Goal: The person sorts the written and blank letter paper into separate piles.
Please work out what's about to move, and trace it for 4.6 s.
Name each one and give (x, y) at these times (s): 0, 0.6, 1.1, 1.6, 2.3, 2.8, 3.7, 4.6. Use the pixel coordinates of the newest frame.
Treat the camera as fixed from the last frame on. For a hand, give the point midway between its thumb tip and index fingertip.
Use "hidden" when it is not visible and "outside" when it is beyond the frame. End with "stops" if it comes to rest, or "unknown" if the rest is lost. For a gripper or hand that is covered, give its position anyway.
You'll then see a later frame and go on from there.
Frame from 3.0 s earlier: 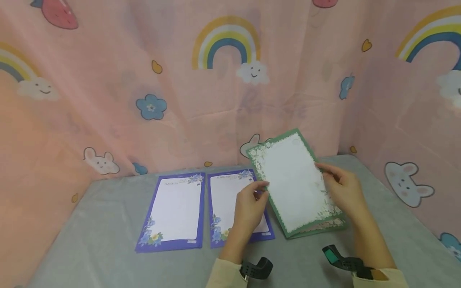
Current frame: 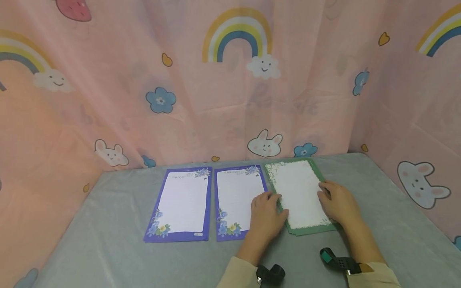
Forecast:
purple-bordered floral letter paper: (243, 200) (243, 200) (243, 200) (243, 200) (242, 200) (245, 200) (243, 197) (222, 189)
left hand: (289, 202) (271, 188) (239, 190) (227, 195) (229, 199) (228, 199) (225, 194) (204, 183)
right hand: (325, 186) (290, 176) (264, 191) (263, 193) (266, 193) (270, 192) (269, 192) (250, 188)

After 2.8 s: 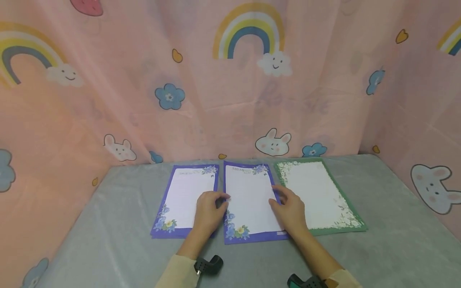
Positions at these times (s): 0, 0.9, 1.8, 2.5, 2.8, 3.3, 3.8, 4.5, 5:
purple-bordered floral letter paper: (251, 199) (249, 196) (228, 187) (200, 179) (191, 179) (188, 188) (190, 197) stops
left hand: (234, 198) (232, 193) (211, 180) (185, 174) (174, 173) (171, 179) (174, 188) (176, 194) (176, 195)
right hand: (277, 192) (276, 191) (257, 187) (227, 178) (218, 179) (215, 187) (216, 196) (219, 197) (219, 198)

